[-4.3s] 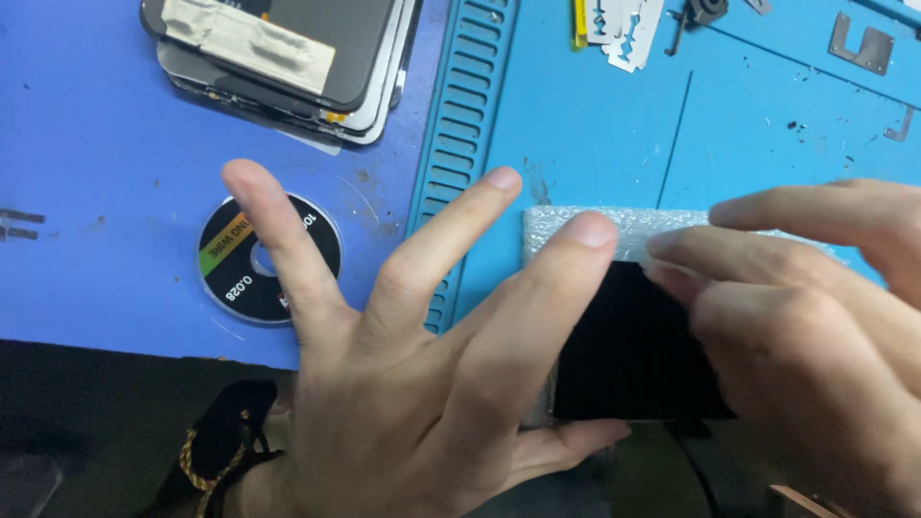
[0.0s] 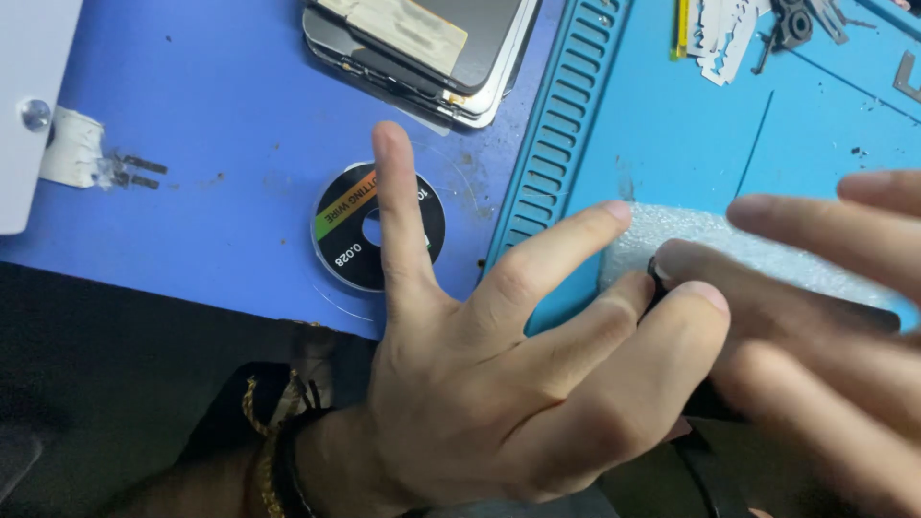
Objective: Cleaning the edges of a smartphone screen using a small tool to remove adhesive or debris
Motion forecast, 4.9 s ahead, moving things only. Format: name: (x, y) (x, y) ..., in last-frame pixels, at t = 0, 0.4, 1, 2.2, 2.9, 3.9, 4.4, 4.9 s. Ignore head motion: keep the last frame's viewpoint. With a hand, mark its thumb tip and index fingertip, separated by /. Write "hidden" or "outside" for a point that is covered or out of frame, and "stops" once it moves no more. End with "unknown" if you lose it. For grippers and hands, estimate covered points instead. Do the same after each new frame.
black smartphone screen panel: (770, 353) (791, 366) (900, 395) (832, 364) (745, 342) (871, 372) (812, 341) (661, 283)
small translucent cleaning stick: hidden (787, 231) outside outside (881, 418) (920, 408) (874, 415) (848, 406)
left hand: (694, 335)/(699, 300) (758, 417)/(695, 326) (755, 438)/(794, 278) (690, 443)/(715, 262) (634, 449)/(715, 259) (801, 405)/outside (739, 378)/(848, 257) (508, 179)/(491, 87)

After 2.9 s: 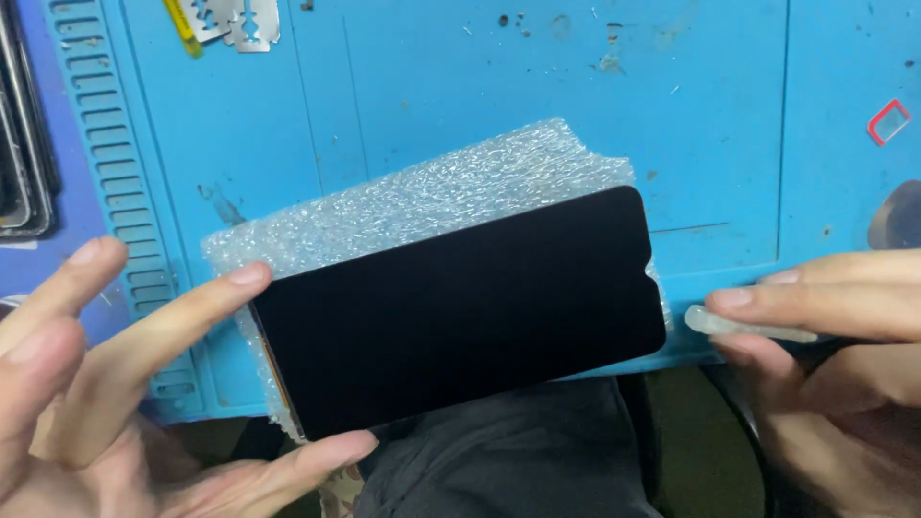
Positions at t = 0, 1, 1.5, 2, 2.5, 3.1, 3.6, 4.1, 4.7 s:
black smartphone screen panel: (460, 312) (509, 332) (477, 302) (557, 214) (582, 187) (590, 176) (578, 174) (533, 191) (505, 174)
small translucent cleaning stick: (745, 325) (761, 307) (722, 327) (737, 311) (668, 291) (676, 287) (686, 279) (682, 279) (677, 278)
left hand: (360, 467)/(191, 297) (548, 364)/(421, 261) (499, 345)/(327, 233) (352, 177)/(265, 106) (389, 180)/(315, 118) (391, 184)/(319, 123) (392, 187)/(319, 125) (387, 197)/(317, 129) (415, 194)/(355, 124)
right hand: (731, 332)/(799, 435) (742, 295)/(838, 318) (726, 326)/(756, 325) (718, 299)/(738, 306) (734, 378)/(701, 301) (699, 318)/(711, 315) (701, 310)/(698, 291) unknown

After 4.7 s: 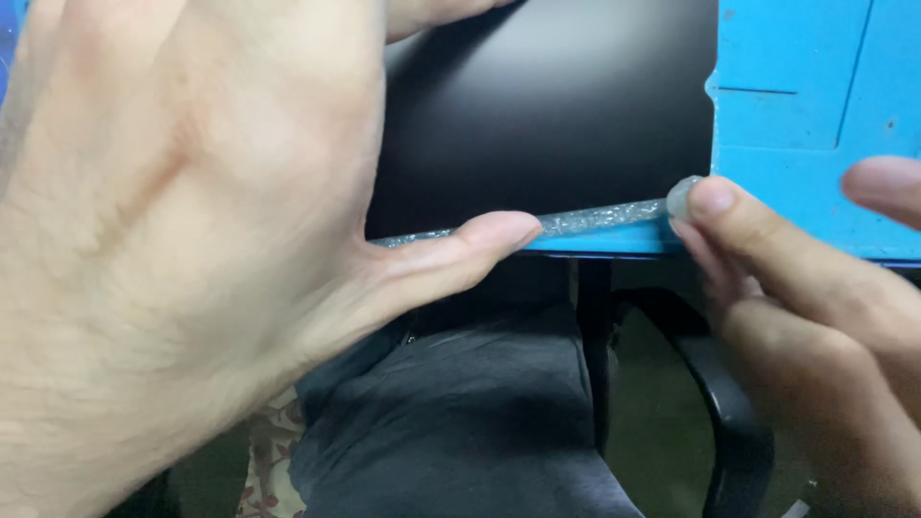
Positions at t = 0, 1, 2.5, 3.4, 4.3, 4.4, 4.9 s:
black smartphone screen panel: (504, 108) (516, 121) (593, 99) (576, 111) (605, 100) (597, 99) (608, 90)
small translucent cleaning stick: (688, 204) (774, 260) (703, 229) (608, 220) (507, 229) (514, 226) (634, 205)
left hand: (403, 114)/(348, 15) (386, 114)/(330, 23) (362, 106)/(304, 20) (337, 91)/outside (323, 92)/(270, 1) (320, 94)/(267, 5) (308, 100)/(257, 13)
right hand: (718, 281)/(734, 298) (770, 296)/(785, 313) (706, 276)/(721, 248) (674, 254)/(718, 347) (492, 247)/(505, 307) (537, 252)/(545, 307) (644, 230)/(739, 345)

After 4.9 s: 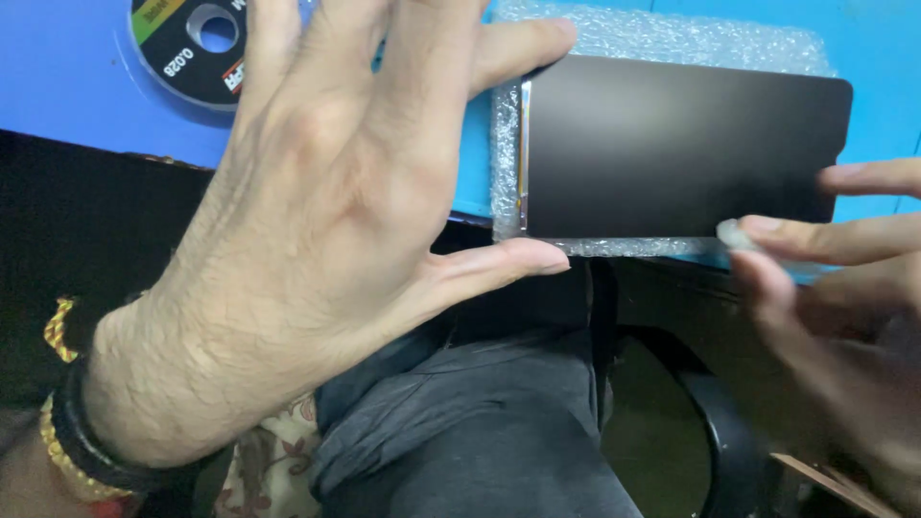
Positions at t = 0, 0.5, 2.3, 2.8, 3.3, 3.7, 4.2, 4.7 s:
black smartphone screen panel: (682, 150) (710, 148) (750, 160) (757, 163) (761, 166) (741, 191) (583, 112) (826, 136)
small translucent cleaning stick: (748, 242) (688, 264) hidden hidden (589, 272) (803, 337) (844, 294) outside
left hand: (413, 108)/(385, 24) (398, 112)/(371, 31) (339, 112)/(318, 39) (335, 136)/(317, 60) (358, 139)/(346, 68) (353, 138)/(343, 80) (454, 222)/(417, 36) (634, 216)/(627, 93)
right hand: (764, 261)/(825, 360) (680, 282)/(739, 370) unknown

